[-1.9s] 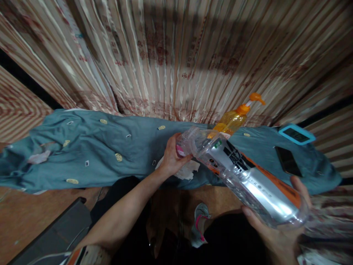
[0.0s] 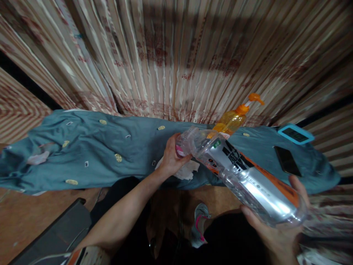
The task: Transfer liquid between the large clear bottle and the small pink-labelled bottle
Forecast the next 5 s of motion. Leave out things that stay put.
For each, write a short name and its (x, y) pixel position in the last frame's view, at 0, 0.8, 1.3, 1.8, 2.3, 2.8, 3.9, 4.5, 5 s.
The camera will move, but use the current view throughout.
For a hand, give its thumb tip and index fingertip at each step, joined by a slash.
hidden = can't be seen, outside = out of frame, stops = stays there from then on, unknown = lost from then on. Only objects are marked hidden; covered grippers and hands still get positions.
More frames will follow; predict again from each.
large clear bottle with silver and orange label: (247, 180) (241, 174) (238, 172) (238, 172) (243, 175) stops
right hand: (235, 203)/(294, 178) (237, 199)/(290, 177) (231, 199)/(287, 177) (231, 201)/(292, 180) (233, 204)/(295, 182) (234, 204)/(296, 183) (234, 207)/(296, 185) (236, 209)/(294, 182) (237, 209)/(294, 183)

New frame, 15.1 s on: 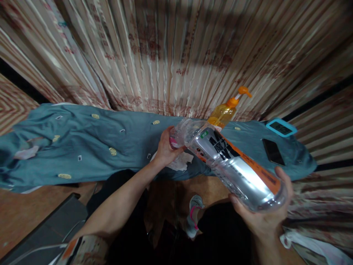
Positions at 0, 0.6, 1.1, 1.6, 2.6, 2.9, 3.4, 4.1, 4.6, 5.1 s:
right hand: (224, 192)/(279, 170) (225, 192)/(278, 170) (228, 191)/(284, 169) (223, 193)/(288, 171) (225, 192)/(280, 171) (224, 192)/(279, 170) (225, 193)/(280, 171) (228, 191)/(283, 171) stops

